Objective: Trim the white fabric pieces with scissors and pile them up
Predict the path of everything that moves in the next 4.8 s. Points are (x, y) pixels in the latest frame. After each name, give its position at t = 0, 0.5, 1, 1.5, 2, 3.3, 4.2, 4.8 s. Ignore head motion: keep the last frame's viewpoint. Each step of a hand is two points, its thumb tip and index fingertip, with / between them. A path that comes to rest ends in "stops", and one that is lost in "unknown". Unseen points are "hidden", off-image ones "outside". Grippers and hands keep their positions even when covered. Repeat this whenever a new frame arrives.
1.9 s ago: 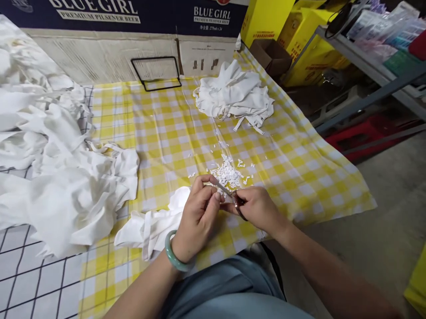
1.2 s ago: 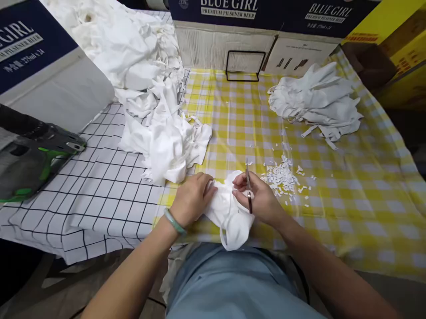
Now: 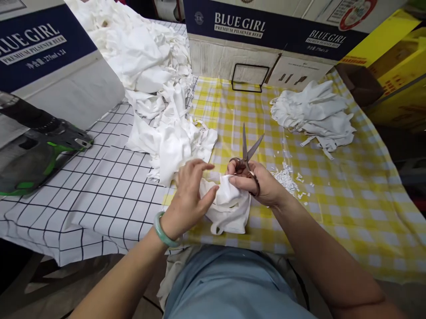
metal scissors: (246, 161) (248, 151) (250, 180) (267, 194) (270, 196) (255, 168) (230, 147) (239, 171)
white fabric piece with straps: (228, 206) (232, 203) (235, 209) (218, 193) (223, 193) (233, 172) (289, 104) (289, 104)
white fabric piece with straps: hidden hidden hidden hidden hidden (210, 134) (202, 149) (205, 181)
left hand: (215, 186)/(217, 168) (228, 183)/(232, 196) (232, 173)/(239, 184) (262, 186)/(270, 192) (264, 186)/(275, 192) (240, 160)/(243, 157) (215, 169)/(219, 173) (205, 188)/(211, 185)
right hand: (227, 182)/(232, 175) (228, 172)/(231, 168) (233, 193)/(243, 187) (255, 204)/(274, 205) (261, 203)/(281, 209) (252, 171)/(256, 165) (223, 156)/(227, 152) (222, 180)/(233, 174)

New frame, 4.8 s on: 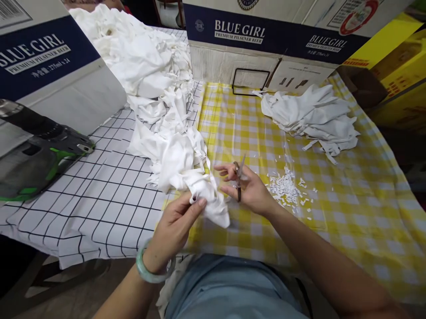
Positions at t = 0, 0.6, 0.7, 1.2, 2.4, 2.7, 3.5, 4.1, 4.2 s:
metal scissors: (238, 177) (268, 193) (273, 200) hidden (232, 175) (235, 181) (251, 175) (238, 177) (240, 183)
white fabric piece with straps: (203, 191) (197, 178) (205, 185) (272, 208) (210, 183) (216, 177) (232, 187) (240, 188) (238, 187)
left hand: (204, 195)/(210, 192) (158, 147)/(155, 130) (177, 175)/(183, 159) (202, 189)/(209, 184) (174, 200)/(179, 200) (207, 207)/(208, 209) (228, 199)/(226, 187) (228, 177)/(237, 190) (228, 178)/(237, 190)
right hand: (221, 187)/(232, 180) (248, 196)/(256, 193) (249, 203)/(257, 201) unknown

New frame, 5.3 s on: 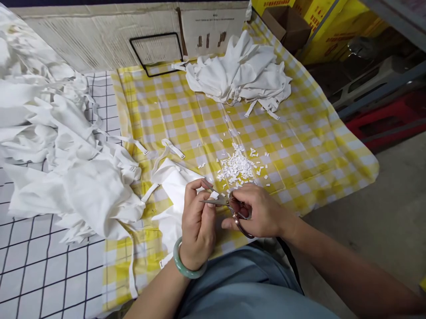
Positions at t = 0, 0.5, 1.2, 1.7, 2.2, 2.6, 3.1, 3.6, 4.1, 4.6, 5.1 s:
metal scissors: (228, 202) (230, 201) (257, 194) (209, 178) (168, 169) (164, 138) (125, 173) (212, 197) (219, 198) (219, 199) (234, 195)
white fabric piece with straps: (173, 199) (175, 198) (185, 198) (189, 210) (190, 215) (179, 216) (171, 237) (159, 219) (164, 214) (165, 212) (175, 212)
left hand: (209, 200)/(221, 205) (213, 200)/(224, 206) (232, 195)/(239, 206) (152, 184)/(162, 161) (154, 188)/(166, 181) (126, 203)/(147, 210) (94, 227)/(125, 231) (182, 196)/(196, 210) (197, 198)/(208, 208) (199, 197)/(212, 203) (220, 190)/(230, 201)
right hand: (224, 223)/(241, 215) (222, 222)/(243, 216) (245, 203)/(254, 207) (191, 191)/(202, 183) (174, 178)/(174, 173) (143, 173)/(158, 160) (96, 215)/(131, 192) (205, 220)/(223, 208) (216, 219)/(231, 208) (215, 216)/(232, 209) (229, 207)/(248, 210)

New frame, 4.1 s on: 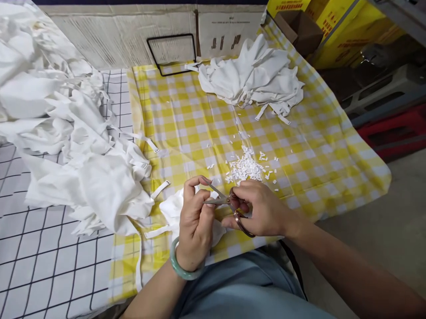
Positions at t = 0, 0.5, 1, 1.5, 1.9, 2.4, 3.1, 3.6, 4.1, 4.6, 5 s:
metal scissors: (229, 200) (228, 201) (243, 198) (201, 230) (237, 25) (140, 150) (214, 267) (175, 172) (180, 180) (212, 207) (219, 206)
white fabric piece with straps: (174, 213) (174, 212) (182, 213) (187, 214) (209, 57) (237, 74) stops
white fabric piece with straps: hidden hidden hidden hidden (92, 185) (92, 185) (65, 170) (115, 196) (99, 205) (130, 204) (156, 194)
left hand: (209, 199)/(219, 210) (211, 198)/(223, 205) (231, 193)/(241, 204) (181, 243)/(176, 218) (192, 89)/(188, 58) (168, 189)/(175, 188) (114, 189)/(119, 192) (146, 240)/(155, 226) (146, 238)/(166, 236) (172, 207)/(185, 217) (197, 203)/(207, 216)
right hand: (225, 221)/(240, 211) (224, 218)/(241, 212) (238, 209)/(257, 214) (205, 237)/(200, 223) (223, 68)/(233, 48) (145, 167)/(152, 158) (212, 290)/(217, 268) (163, 191)/(165, 183) (156, 208)/(169, 191) (195, 231)/(209, 215) (211, 227)/(229, 217)

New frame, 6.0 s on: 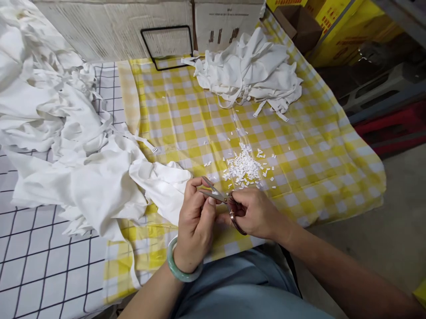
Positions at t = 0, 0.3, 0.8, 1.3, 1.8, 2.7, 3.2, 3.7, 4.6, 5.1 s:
metal scissors: (225, 200) (244, 197) (184, 150) (142, 173) (153, 154) (173, 161) (202, 215) (173, 191) (219, 202) (219, 201)
white fabric piece with straps: (163, 188) (177, 188) (155, 205) (143, 215) (160, 198) (135, 208) (123, 223) (121, 217) (139, 217) (141, 216)
left hand: (212, 196)/(222, 204) (235, 190)/(241, 201) (102, 265)/(108, 291) outside (119, 207)/(105, 196) (83, 224)/(89, 217) (128, 240)/(148, 232) (134, 239)/(161, 235) (199, 195)/(209, 210) (204, 198)/(215, 207)
right hand: (217, 218)/(238, 216) (235, 209)/(256, 215) (180, 167)/(189, 162) (154, 173)/(147, 173) (163, 162)/(154, 162) (154, 186)/(156, 176) (175, 241)/(177, 230) (147, 221)/(174, 197) (211, 224)/(230, 212) (212, 224)/(233, 211)

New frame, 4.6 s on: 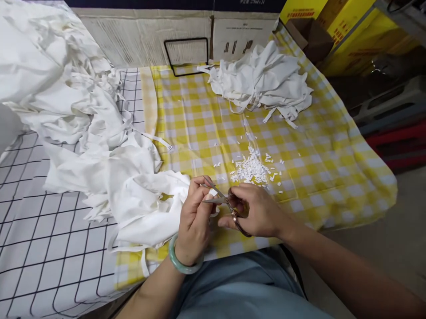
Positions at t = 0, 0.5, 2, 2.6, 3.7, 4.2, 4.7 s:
metal scissors: (227, 200) (228, 199) (198, 185) (223, 107) (200, 257) (148, 150) (143, 140)
white fabric piece with straps: (153, 208) (154, 208) (179, 194) (248, 73) stops
white fabric piece with straps: hidden hidden (59, 184) (59, 184) outside (22, 235) (42, 273)
left hand: (210, 192)/(219, 207) (215, 194)/(224, 204) (145, 184)/(152, 179) (206, 183)/(214, 179) (127, 157)/(125, 151) (135, 225)/(132, 215) (131, 236)/(154, 233)
right hand: (219, 221)/(238, 211) (220, 220)/(240, 210) (181, 200)/(181, 185) (215, 109)/(223, 104) (197, 263)/(198, 251) (136, 179)/(137, 170) (133, 175)/(157, 170)

